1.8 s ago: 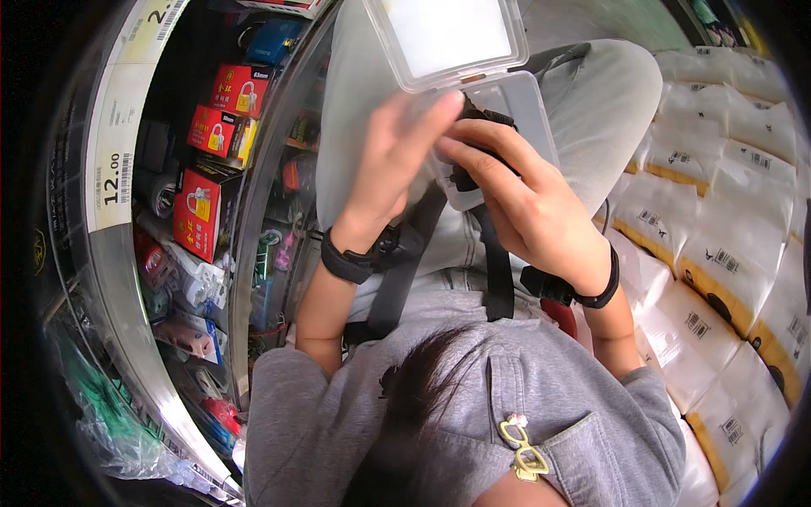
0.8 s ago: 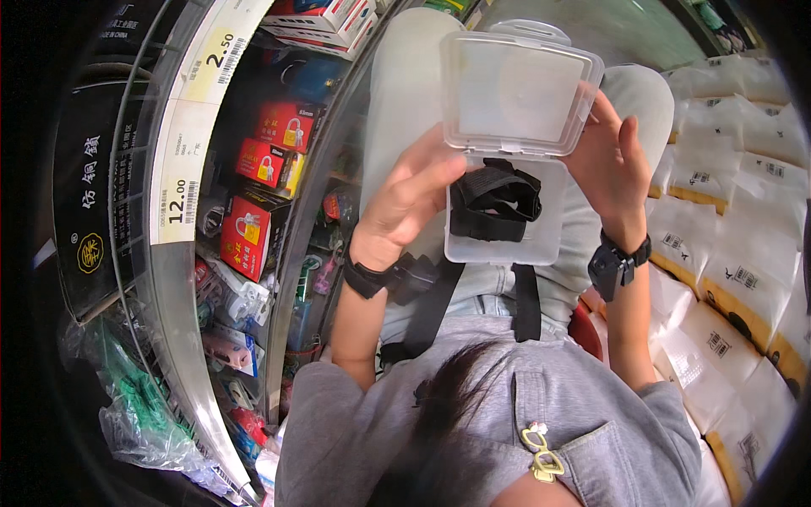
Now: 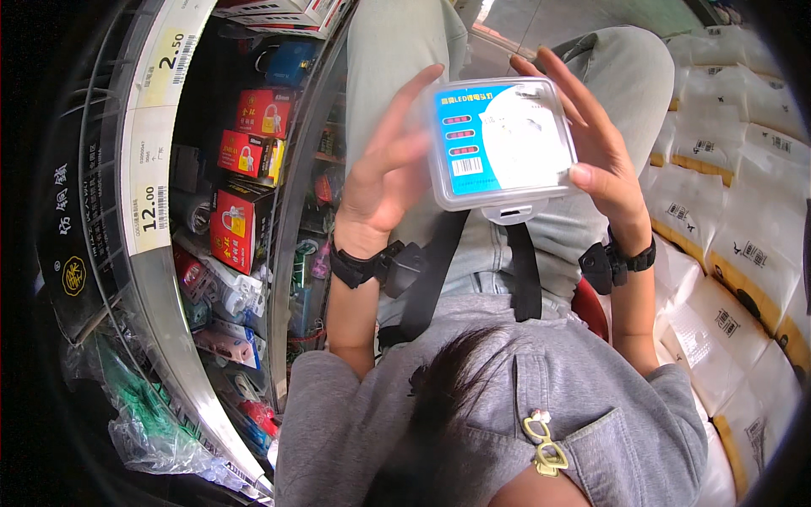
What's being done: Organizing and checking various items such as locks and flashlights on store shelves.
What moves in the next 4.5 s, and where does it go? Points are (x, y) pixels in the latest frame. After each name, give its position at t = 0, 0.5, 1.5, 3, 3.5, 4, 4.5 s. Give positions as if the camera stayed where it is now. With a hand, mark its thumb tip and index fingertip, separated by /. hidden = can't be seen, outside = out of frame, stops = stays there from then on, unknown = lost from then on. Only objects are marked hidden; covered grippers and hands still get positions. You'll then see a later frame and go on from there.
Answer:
clear plastic headlamp box with blue label: (502, 143) (488, 160) (481, 143) (389, 201) (403, 208) (411, 202) (421, 190)
left hand: (420, 134)/(435, 69) (436, 138)/(455, 85) (211, 232)/(202, 215) (417, 242)/(320, 173) (421, 235)/(339, 171) (428, 233)/(344, 170) (460, 244)/(347, 159)
right hand: (582, 166)/(538, 59) (504, 223)/(520, 69) (550, 230)/(461, 54) (417, 227)/(367, 135) (443, 215)/(368, 117) (444, 242)/(388, 103) (428, 167)/(404, 127)

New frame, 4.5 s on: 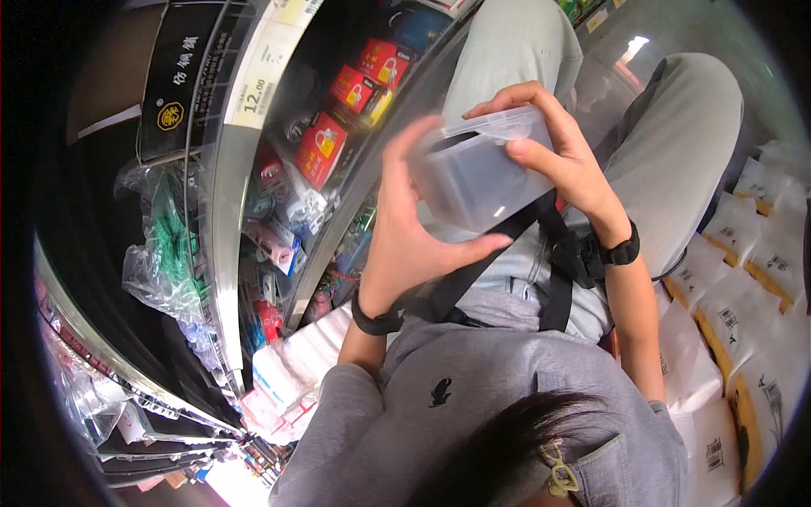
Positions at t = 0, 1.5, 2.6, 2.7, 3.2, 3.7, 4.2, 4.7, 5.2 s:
clear plastic headlamp box with blue label: (488, 167) (419, 231) (431, 142) (431, 150) (416, 172) (408, 181) (399, 173) (476, 138) (445, 138)
left hand: (505, 232)/(435, 116) (436, 265)/(409, 170) (438, 186)/(405, 102) (426, 179)/(409, 102) (413, 175)/(439, 113) (372, 161)/(405, 93) (358, 153)/(376, 93) (449, 181)/(384, 89) (453, 172)/(392, 85)
right hand: (501, 150)/(495, 110) (475, 311)/(429, 211) (455, 189)/(471, 68) (442, 200)/(457, 74) (444, 137)/(441, 121) (446, 140)/(452, 137) (446, 184)/(437, 124) (487, 159)/(499, 82) (488, 156)/(504, 72)

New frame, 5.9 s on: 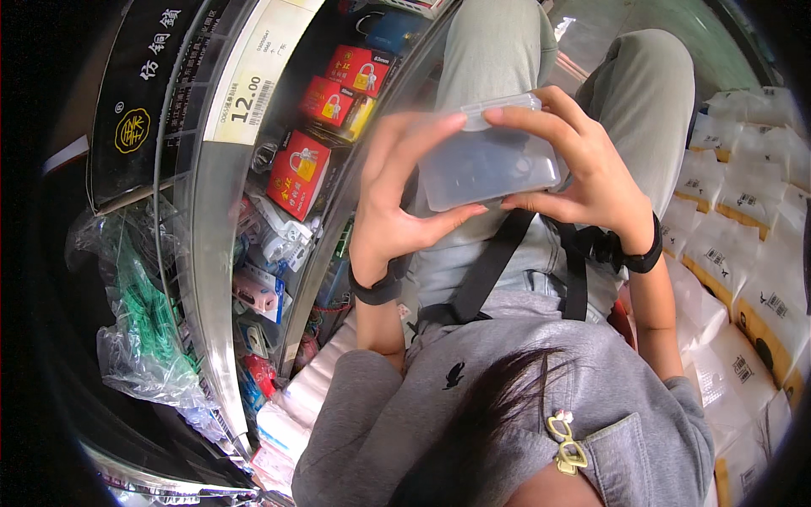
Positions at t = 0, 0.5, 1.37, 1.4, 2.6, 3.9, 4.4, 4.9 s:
clear plastic headlamp box with blue label: (488, 155) (489, 165) (485, 157) (485, 158) (492, 165) (495, 160) (496, 156) (452, 136)
left hand: (477, 203)/(456, 114) (481, 216)/(473, 137) (481, 199)/(477, 139) (482, 201)/(477, 139) (473, 180)/(486, 168) (496, 173)/(471, 112) (505, 187)/(464, 92) (380, 162)/(374, 114)
right hand: (519, 200)/(492, 111) (518, 210)/(499, 138) (520, 196)/(503, 131) (519, 199)/(503, 131) (509, 168)/(500, 95) (517, 171)/(510, 87) (521, 180)/(509, 77) (431, 177)/(427, 76)

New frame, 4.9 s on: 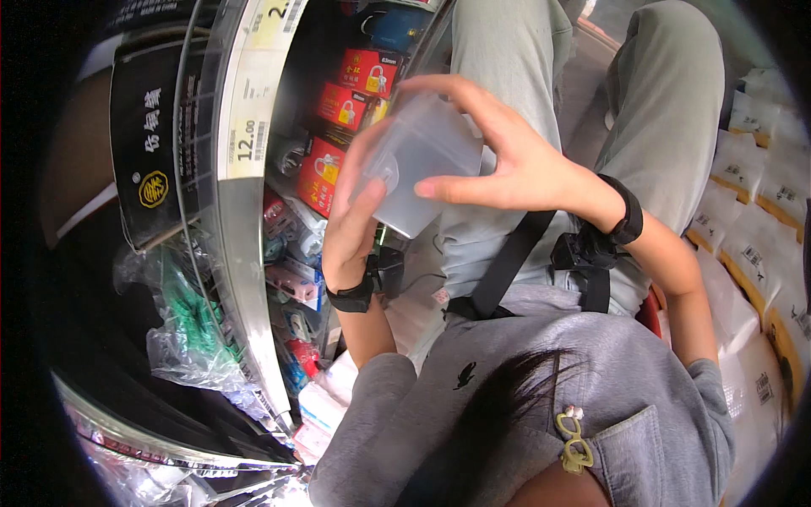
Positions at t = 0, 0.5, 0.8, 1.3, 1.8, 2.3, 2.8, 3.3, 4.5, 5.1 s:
clear plastic headlamp box with blue label: (418, 162) (360, 104) (298, 63) (305, 49) (315, 37) (315, 37) (315, 37) (315, 37) (315, 37) hidden
left hand: (379, 176)/(381, 120) (287, 161)/(298, 125) (266, 94)/(247, 95) (307, 81)/(288, 65) (276, 114)/(269, 105) (234, 142)/(232, 125) (255, 114)/(256, 116) (275, 117)/(270, 105) (259, 212)/(262, 196) (313, 262)/(307, 253)
right hand: (431, 185)/(416, 84) (483, 137)/(483, 53) (492, 151)/(487, 77) (494, 155)/(487, 97) (497, 156)/(486, 114) (489, 158)/(474, 119) (485, 151)/(475, 124) (488, 145)/(481, 123) (322, 183)/(326, 166) (252, 137)/(243, 127)

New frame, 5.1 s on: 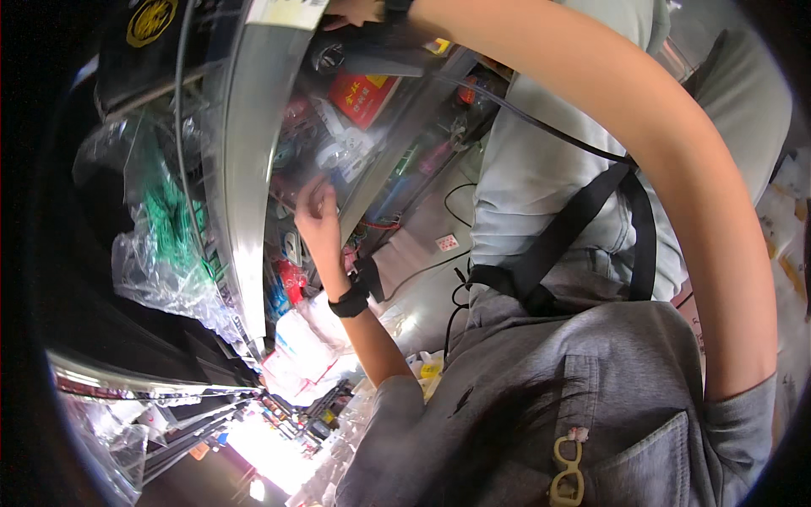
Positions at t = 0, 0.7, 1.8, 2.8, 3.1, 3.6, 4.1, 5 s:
long white item in plastic wrap: (342, 131) (337, 137) (324, 168) (309, 167) (291, 257) (282, 272) hidden hidden
left hand: (327, 181)/(321, 170) (322, 156)/(326, 155) (326, 209)/(331, 186) (302, 201)/(306, 190) (304, 279)/(302, 266) (283, 264)/(274, 275) (297, 231)/(302, 236) (296, 245)/(295, 239)
right hand: (289, 32)/(280, 21) (348, 44)/(345, 52) (346, 190)/(319, 149) (405, 168)/(400, 166) (417, 176)/(414, 172) (423, 174)/(419, 171) (428, 177)/(425, 171) (434, 165)/(429, 171)

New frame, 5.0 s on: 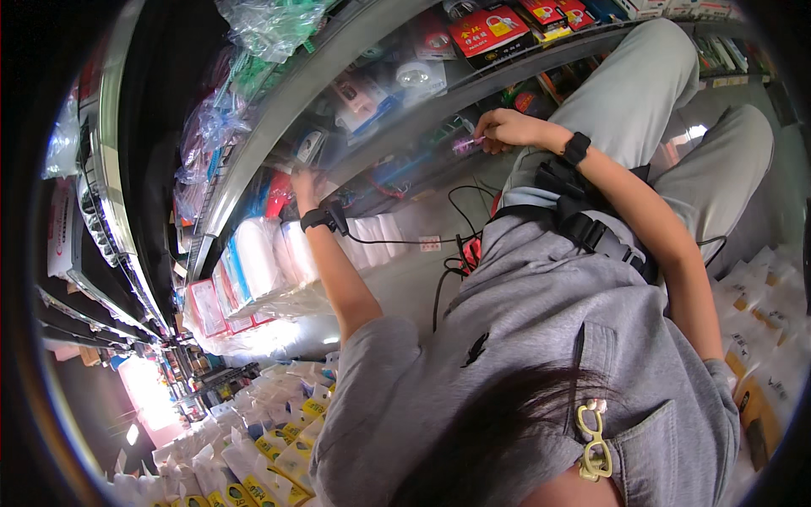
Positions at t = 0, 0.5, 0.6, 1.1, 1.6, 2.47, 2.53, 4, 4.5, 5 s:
clear plastic headlamp box with blue label: hidden hidden (291, 156) (429, 106) (608, 90) (634, 72) (636, 76) (641, 132) (661, 98) (653, 149)
left hand: (302, 161)/(303, 158) (293, 163)/(299, 166) (282, 173)/(288, 178) (415, 131)/(416, 132) (540, 83)/(539, 45) (649, 119)/outside (653, 118)/outside (546, 39)/(612, 64) (654, 112)/(600, 9) (633, 219)/(648, 54)
right hand: (485, 129)/(477, 135) (480, 128)/(474, 133) (476, 130)/(471, 133) (453, 157)/(436, 62) (673, 98)/(619, 36) (697, 101)/(672, 39) (697, 96)/(671, 40) (712, 111)/(680, 84) (705, 125)/(688, 60) (693, 75)/(698, 51)

